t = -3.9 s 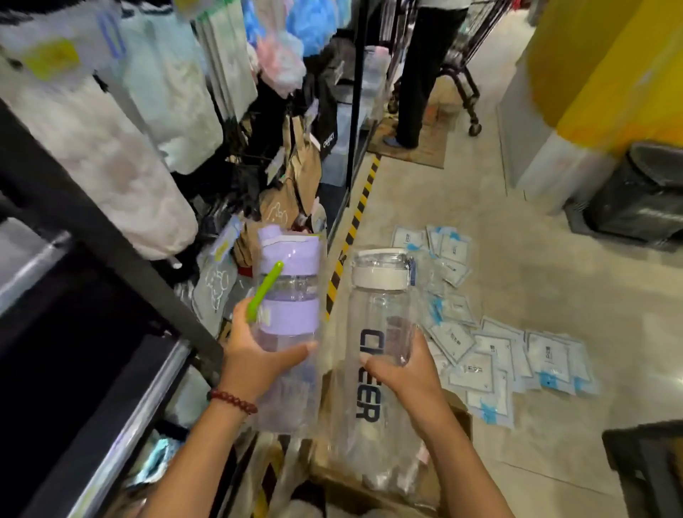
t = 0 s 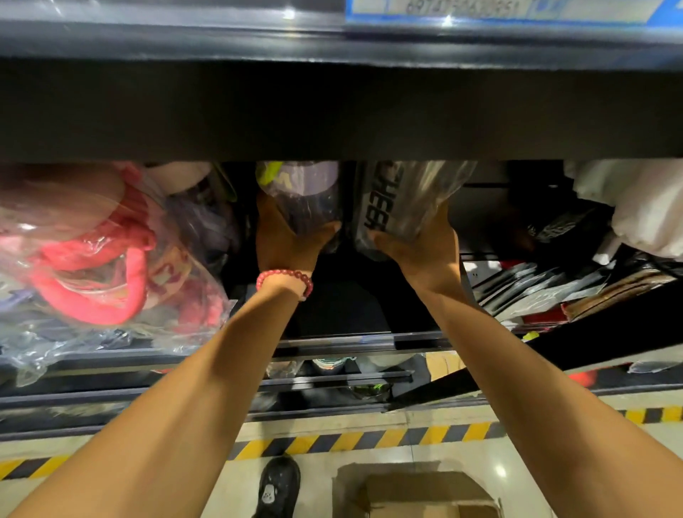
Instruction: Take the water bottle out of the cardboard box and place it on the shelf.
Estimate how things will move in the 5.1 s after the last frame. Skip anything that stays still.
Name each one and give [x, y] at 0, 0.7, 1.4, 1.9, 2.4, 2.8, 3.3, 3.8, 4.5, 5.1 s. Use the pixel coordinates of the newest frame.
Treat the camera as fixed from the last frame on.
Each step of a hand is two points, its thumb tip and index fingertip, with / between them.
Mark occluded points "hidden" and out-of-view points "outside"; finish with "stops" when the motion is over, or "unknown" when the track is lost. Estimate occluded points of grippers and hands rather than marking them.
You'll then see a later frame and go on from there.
clear bottle with lavender lid and green strap: [302, 201] [306, 194] [295, 214] stops
clear CHEER bottle with white lid: [403, 203] [406, 198] [411, 216] stops
left hand: [334, 224]/[279, 190] [292, 264]/[276, 262] outside/[380, 487] outside outside outside outside outside outside outside
right hand: [369, 230]/[410, 192] [368, 219]/[409, 192] outside outside unknown

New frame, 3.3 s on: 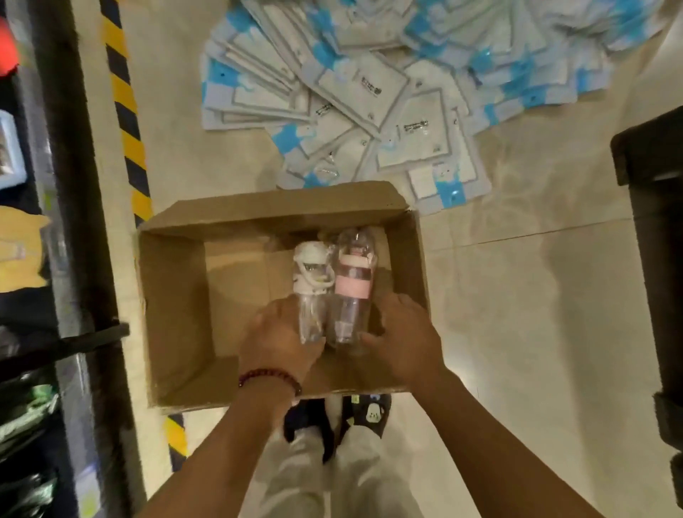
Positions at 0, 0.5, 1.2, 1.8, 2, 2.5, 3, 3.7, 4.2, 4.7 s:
clear bottle with white lid and handle: [313, 290] [310, 296] [266, 320] outside hidden hidden hidden hidden hidden hidden
clear bottle with pink lid and pink band: [352, 288] [352, 292] [344, 310] [142, 512] hidden hidden hidden hidden hidden hidden
left hand: [325, 329]/[302, 295] [327, 300]/[298, 284] [283, 312]/[245, 295] outside unknown
right hand: [350, 325]/[366, 301] [335, 300]/[356, 283] [324, 324]/[351, 289] outside/[87, 422] unknown

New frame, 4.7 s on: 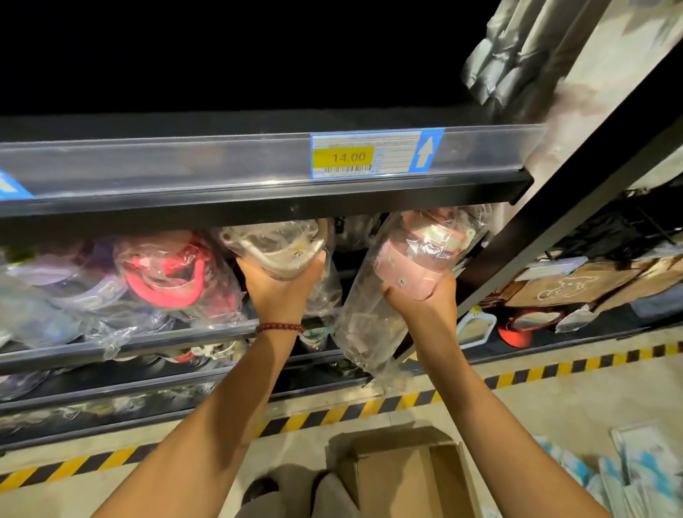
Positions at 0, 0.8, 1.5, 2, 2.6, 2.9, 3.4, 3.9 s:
clear bottle with pink lid and pink band: [402, 283] [388, 267] [386, 253] [374, 252] [363, 250] [362, 250] [360, 256] [360, 256]
left hand: [322, 257]/[267, 241] [311, 261]/[264, 257] [315, 260]/[268, 253] [313, 261]/[274, 256] [315, 269]/[271, 256] [316, 276]/[268, 254] [300, 293]/[260, 267] [193, 475]/[149, 429]
right hand: [381, 285]/[413, 253] [374, 252]/[411, 235] [367, 249]/[410, 233] [343, 268]/[388, 240] [339, 274]/[375, 235] [338, 275]/[377, 236] [358, 289]/[387, 246] [230, 427]/[228, 384]

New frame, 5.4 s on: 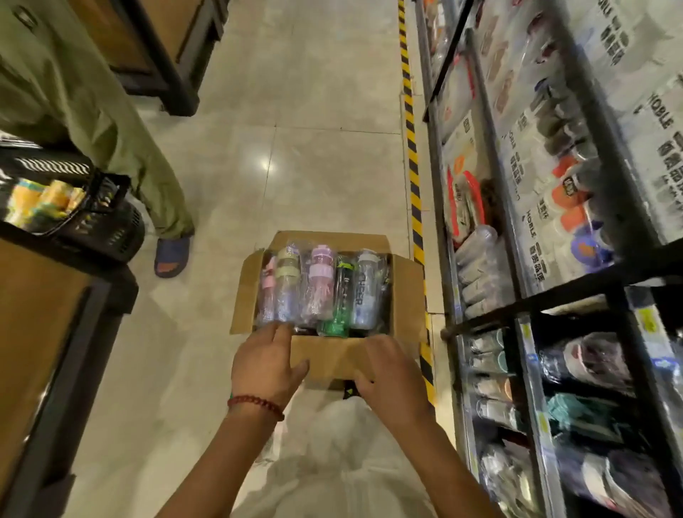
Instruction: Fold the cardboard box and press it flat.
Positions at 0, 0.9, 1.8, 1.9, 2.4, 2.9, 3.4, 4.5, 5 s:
clear bottle with khaki lid and band: [287, 284] [289, 274] [303, 243] [306, 224] [403, 94] outside hidden hidden hidden
pale pink bottle with lilac lid and band: [319, 283] [317, 271] [337, 241] [346, 223] [518, 134] hidden hidden hidden hidden
left hand: [304, 379]/[290, 345] [300, 291]/[278, 283] [317, 259]/[298, 251] [323, 242]/[304, 234] [417, 144]/[388, 130] outside unknown
right hand: [360, 369]/[359, 346] [307, 286]/[325, 281] [321, 254]/[350, 250] [328, 238]/[359, 233] [456, 176]/[534, 170] outside unknown

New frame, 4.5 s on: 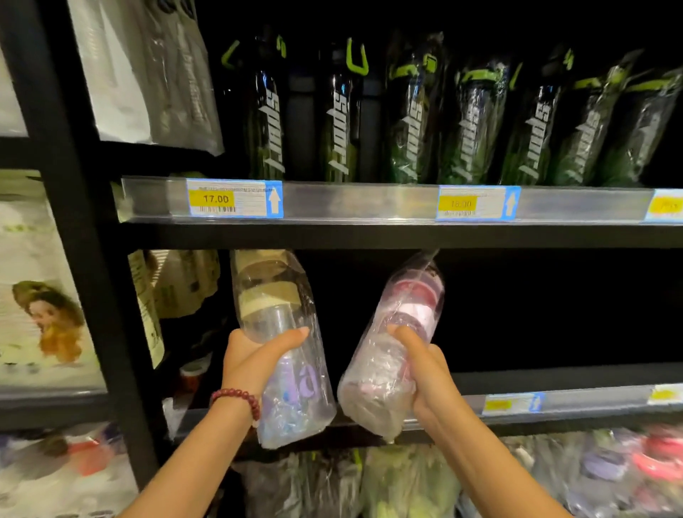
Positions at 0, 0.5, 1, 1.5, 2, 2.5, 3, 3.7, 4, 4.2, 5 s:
clear bottle with khaki lid and band: [280, 344] [275, 323] [276, 323] [271, 327] [277, 325] [271, 318] [265, 310] [265, 304] stops
pale pink bottle with lilac lid and band: [393, 345] [392, 317] [357, 319] [360, 323] [354, 324] [334, 318] [320, 309] [319, 305] stops
left hand: [311, 332]/[291, 330] [292, 301]/[272, 310] [302, 320]/[258, 301] [303, 342]/[255, 320] [300, 371]/[265, 342] [289, 358]/[256, 323] [283, 346]/[249, 307] [280, 342]/[251, 316] [279, 364]/[255, 341] [300, 411]/[282, 367] outside
right hand: [382, 329]/[381, 337] [379, 305]/[389, 315] [336, 329]/[376, 301] [338, 350]/[360, 346] [337, 361]/[362, 364] [321, 357]/[348, 325] [307, 336]/[334, 309] [303, 332]/[335, 300] [327, 361]/[342, 341] [333, 421]/[338, 392] outside

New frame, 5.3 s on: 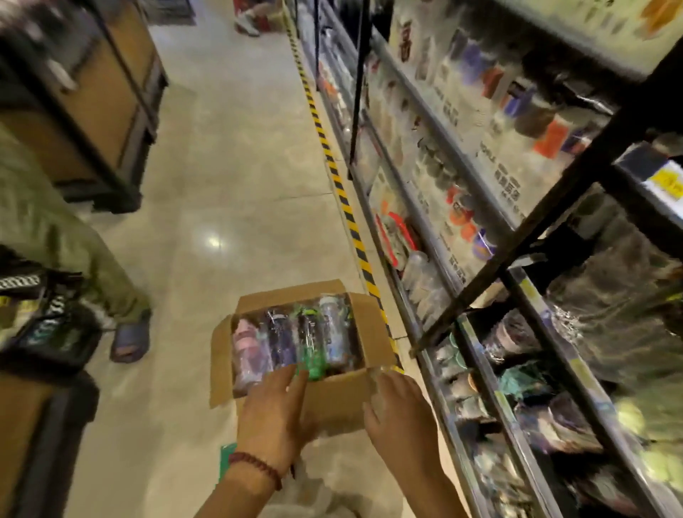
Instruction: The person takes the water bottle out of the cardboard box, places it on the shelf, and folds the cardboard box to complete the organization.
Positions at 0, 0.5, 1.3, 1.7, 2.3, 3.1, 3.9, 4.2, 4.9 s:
dark purple bottle: [281, 339] [281, 339] [277, 340] [278, 343] [274, 316] [296, 163] [431, 302] [588, 372] outside
black and green bottle with lime lid: [311, 342] [311, 342] [308, 341] [306, 342] [309, 318] [371, 194] [494, 483] outside outside
left hand: [308, 448]/[307, 384] [240, 339]/[233, 319] [290, 344]/[274, 347] [293, 344]/[271, 348] [286, 315]/[267, 313] [305, 179]/[305, 168] [403, 338]/[450, 291] [574, 431]/[618, 364] outside
right hand: [358, 433]/[370, 398] [278, 331]/[283, 318] [298, 345]/[321, 334] [295, 345]/[318, 335] [298, 317]/[325, 306] [353, 203]/[385, 185] [458, 460]/[568, 489] outside outside

